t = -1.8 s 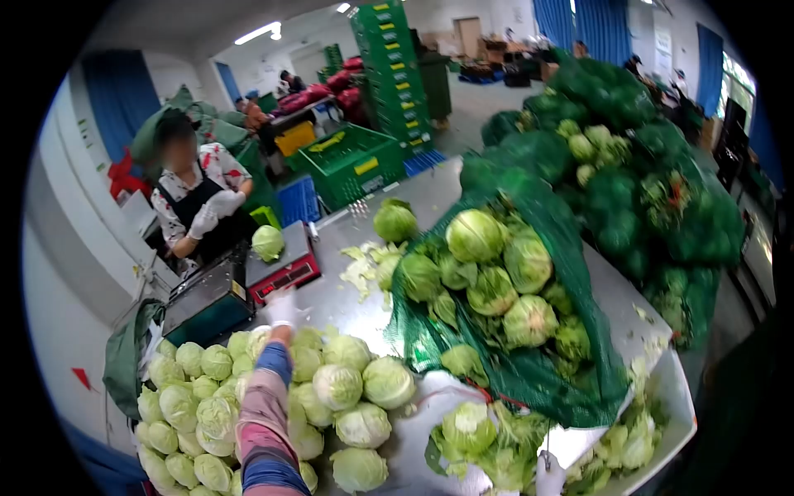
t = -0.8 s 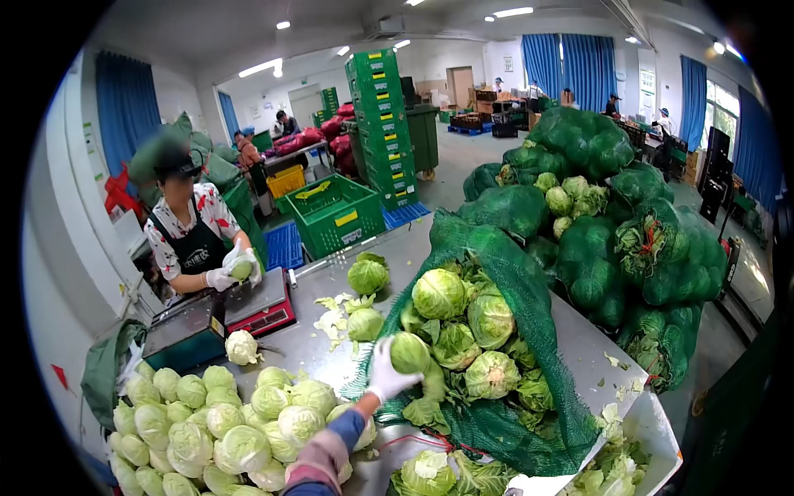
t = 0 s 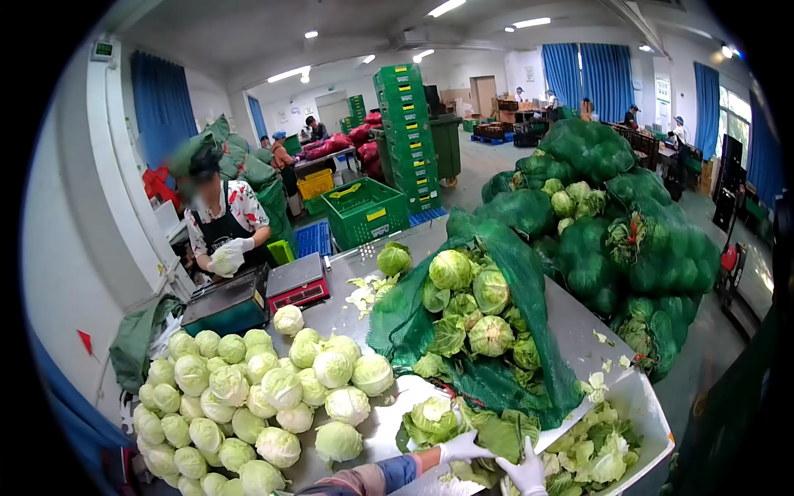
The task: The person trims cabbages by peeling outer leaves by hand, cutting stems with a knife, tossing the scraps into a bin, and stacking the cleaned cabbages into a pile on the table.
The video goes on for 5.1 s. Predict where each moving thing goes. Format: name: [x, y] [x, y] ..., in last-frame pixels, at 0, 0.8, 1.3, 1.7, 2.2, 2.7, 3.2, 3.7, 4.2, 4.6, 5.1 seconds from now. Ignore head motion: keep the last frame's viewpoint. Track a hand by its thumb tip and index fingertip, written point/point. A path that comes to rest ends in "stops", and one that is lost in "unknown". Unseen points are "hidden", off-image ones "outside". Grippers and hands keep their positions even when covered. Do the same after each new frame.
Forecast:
green cabbage: [491, 461] [494, 466] [489, 457] [495, 454] [491, 456] [479, 456] [485, 456] [487, 460] [486, 461] [476, 453] [484, 456]
trimming knife: hidden hidden hidden [528, 454] [502, 462] [503, 459] [518, 465] hidden hidden hidden [516, 435]
left hand: [497, 454]/[484, 435] [489, 485]/[503, 448] [484, 479]/[488, 437] [497, 477]/[486, 432] [492, 475]/[486, 433] [482, 477]/[471, 436] [489, 475]/[478, 439] [489, 483]/[481, 440] [488, 483]/[477, 441] [478, 470]/[466, 440] [486, 477]/[472, 439]
right hand: [507, 453]/[526, 434] [515, 447]/[524, 444] [569, 454]/[596, 443] [523, 471]/[530, 467] [501, 482]/[507, 480] [496, 472]/[499, 468] [512, 463]/[521, 456] [500, 466]/[511, 450] [516, 465]/[543, 450] [515, 479]/[524, 476] [507, 452]/[514, 451]

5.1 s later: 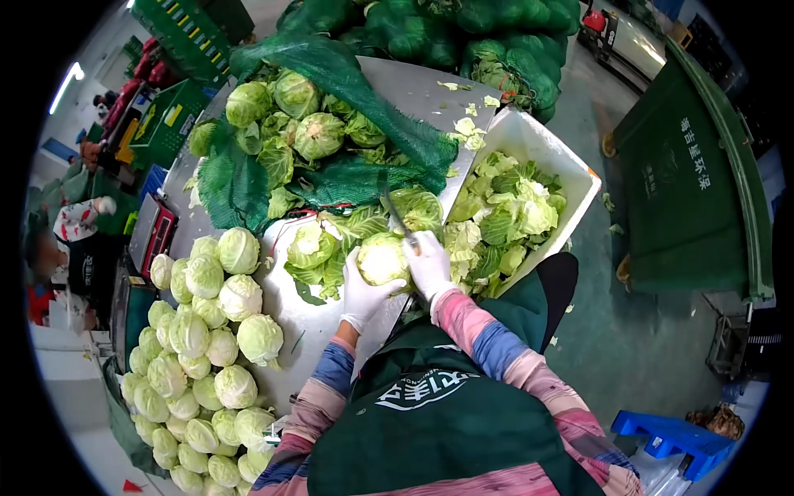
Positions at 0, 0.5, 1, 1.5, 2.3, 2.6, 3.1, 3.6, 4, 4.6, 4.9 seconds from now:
green cabbage: [383, 260] [397, 259] [402, 270] [400, 261] [400, 266] [389, 267] [387, 273] [387, 271] [390, 259] [402, 253] [386, 261]
trimming knife: [398, 218] [394, 225] [432, 226] [394, 250] [425, 213] [403, 226] [449, 218] [395, 226] [447, 217] [402, 223] [405, 224]
left hand: [399, 283]/[356, 249] [414, 273]/[376, 234] [407, 295]/[383, 247] [413, 276]/[390, 241] [400, 287]/[378, 247] [400, 286]/[372, 257] [398, 288]/[367, 254] [406, 280]/[369, 258] [401, 276]/[367, 241] [419, 275]/[383, 236] [396, 280]/[363, 248]
right hand: [401, 243]/[410, 238] [400, 252]/[410, 223] [434, 244]/[444, 241] [412, 260]/[418, 233] [426, 238]/[436, 233] [395, 261]/[415, 243] [440, 243]/[455, 235] [394, 253]/[408, 242] [446, 236]/[454, 228] [420, 234]/[424, 225] [471, 218]/[477, 212]

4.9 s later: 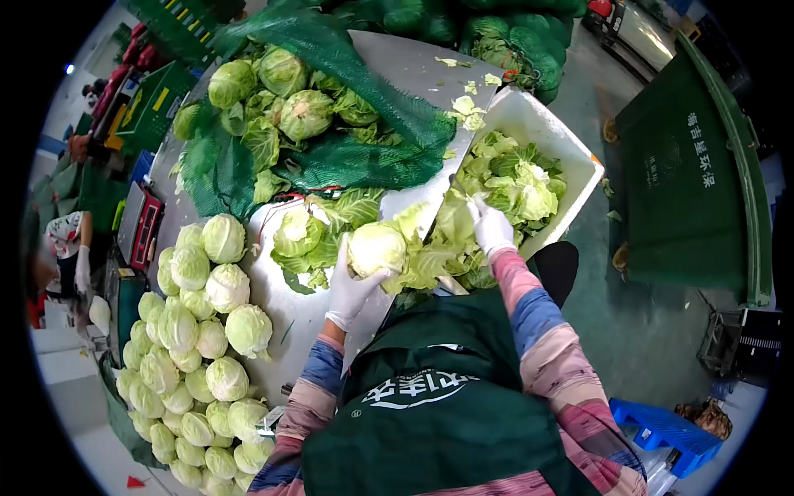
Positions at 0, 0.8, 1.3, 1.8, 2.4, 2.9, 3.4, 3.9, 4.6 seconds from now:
green cabbage: [376, 250] [359, 252] [358, 255] [358, 250] [341, 240] [355, 245] [343, 257] [157, 274] [151, 295]
trimming knife: [397, 210] [406, 211] [367, 239] [402, 237] [382, 224] [405, 206] [390, 201] [447, 231] [439, 220]
bunch of loose cabbage leaves: hidden [386, 221] [386, 221] [386, 221] [386, 221] [386, 221] [386, 221] [386, 221] [422, 218]
left hand: [386, 272]/[352, 236] [355, 266]/[334, 245] [366, 265]/[337, 247] [373, 260]/[334, 227] [315, 240]/[365, 229] [316, 242]/[358, 230] [322, 262]/[351, 243] [149, 268]/[141, 269] [255, 156]/[232, 144]
right hand: [468, 204]/[474, 197] [410, 226]/[420, 219] [383, 263]/[383, 237] [384, 246]/[392, 238] [364, 242]/[372, 208] [397, 235]/[394, 239] [378, 238]/[378, 229] [435, 247]/[444, 256] [435, 255]/[439, 221]

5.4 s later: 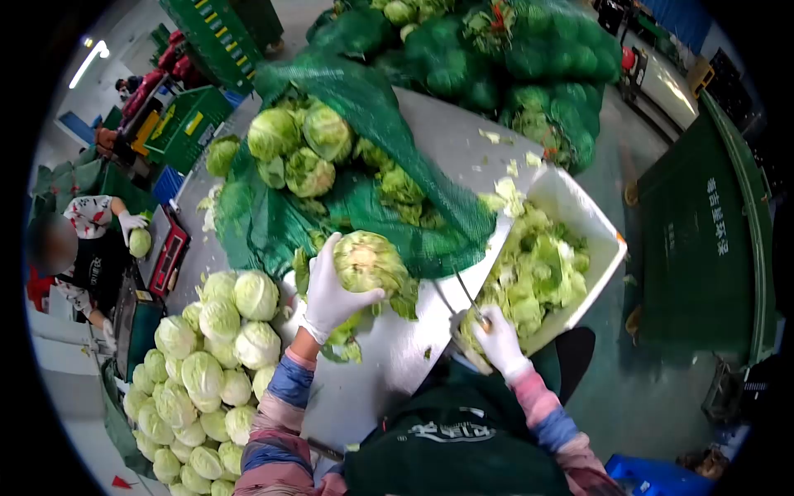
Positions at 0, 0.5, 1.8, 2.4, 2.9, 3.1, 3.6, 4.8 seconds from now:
green cabbage: [367, 267] [428, 325] [396, 348] [401, 351] [404, 351] [403, 358] [390, 347] [398, 337]
trimming knife: [471, 301] [445, 323] [422, 335] hidden hidden hidden hidden hidden
large green cabbage leaf: hidden hidden [424, 226] [444, 247] stops
left hand: [377, 292]/[334, 236] [443, 340]/[405, 289] [378, 321]/[326, 291] [417, 369]/[371, 329] [417, 369]/[373, 327] [414, 377]/[372, 336] [403, 363]/[357, 336] [415, 352]/[374, 319]
right hand: [471, 322]/[480, 314] [457, 348]/[463, 338] [425, 354]/[426, 328] [425, 351]/[425, 324] [415, 335]/[425, 323] [410, 335]/[425, 325] [399, 352]/[416, 322] [409, 323]/[423, 306]

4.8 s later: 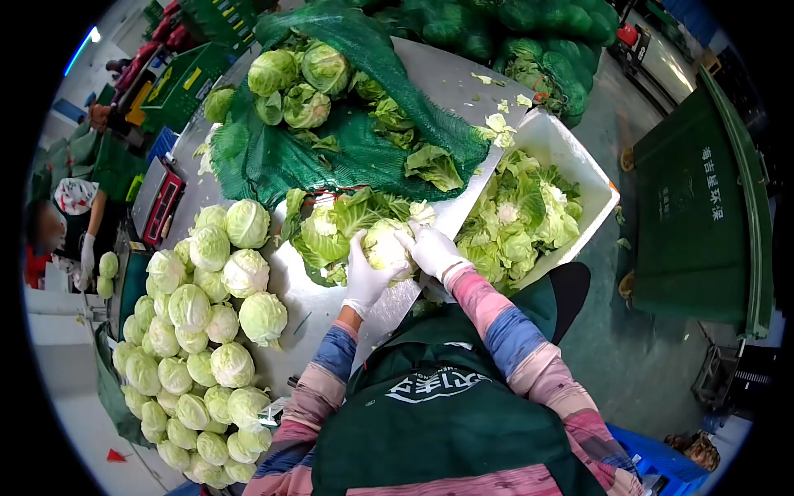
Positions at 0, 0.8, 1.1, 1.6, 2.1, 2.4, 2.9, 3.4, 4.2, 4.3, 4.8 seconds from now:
green cabbage: [387, 248] [391, 252] [388, 247] [394, 258] [393, 248] [393, 254] [391, 249] [390, 257] [372, 242] [365, 238] [372, 236]
trimming knife: hidden [397, 227] [385, 232] [389, 234] [393, 236] [392, 239] [389, 243] hidden hidden hidden hidden
left hand: [404, 266]/[363, 233] [397, 267]/[368, 225] [404, 264]/[367, 228] [402, 283]/[370, 231] [409, 271]/[372, 228] [402, 277]/[369, 232] [409, 272]/[380, 232] [396, 284]/[368, 238] [372, 259]/[351, 234] [372, 247]/[345, 228] unknown
right hand: [398, 234]/[413, 223] [404, 243]/[407, 214] [401, 248]/[408, 218] [430, 223]/[441, 229] [409, 252]/[412, 219] [412, 236]/[411, 217] [407, 257]/[406, 222] [433, 219]/[439, 201] [403, 230]/[420, 226] [398, 237]/[410, 235] [471, 221]/[498, 182]

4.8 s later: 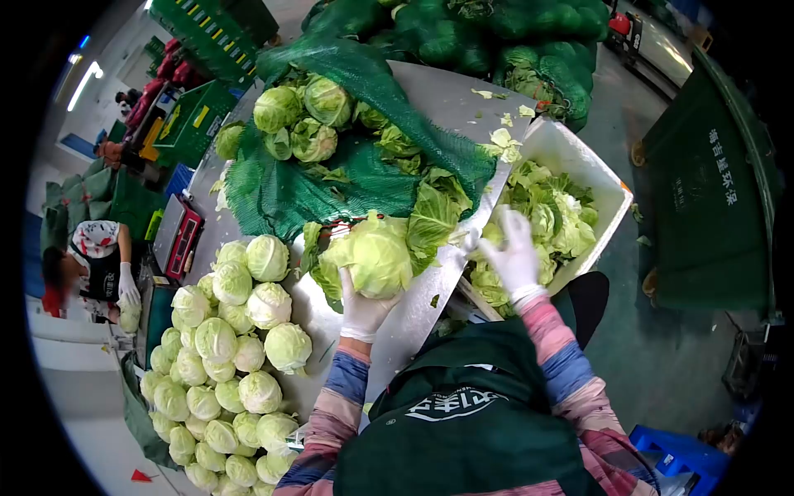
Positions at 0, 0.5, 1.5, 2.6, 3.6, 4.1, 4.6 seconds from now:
green cabbage: [386, 266] [395, 265] [404, 262] [350, 276] [175, 271] [181, 287] [188, 269]
trimming knife: hidden hidden [434, 189] [419, 237] hidden hidden [446, 250]
right hand: [481, 243]/[504, 203] [476, 232]/[484, 218] [428, 224]/[431, 198] [409, 254]/[411, 254] [409, 273]/[412, 266] [414, 269]/[418, 266] [435, 257]/[436, 251]

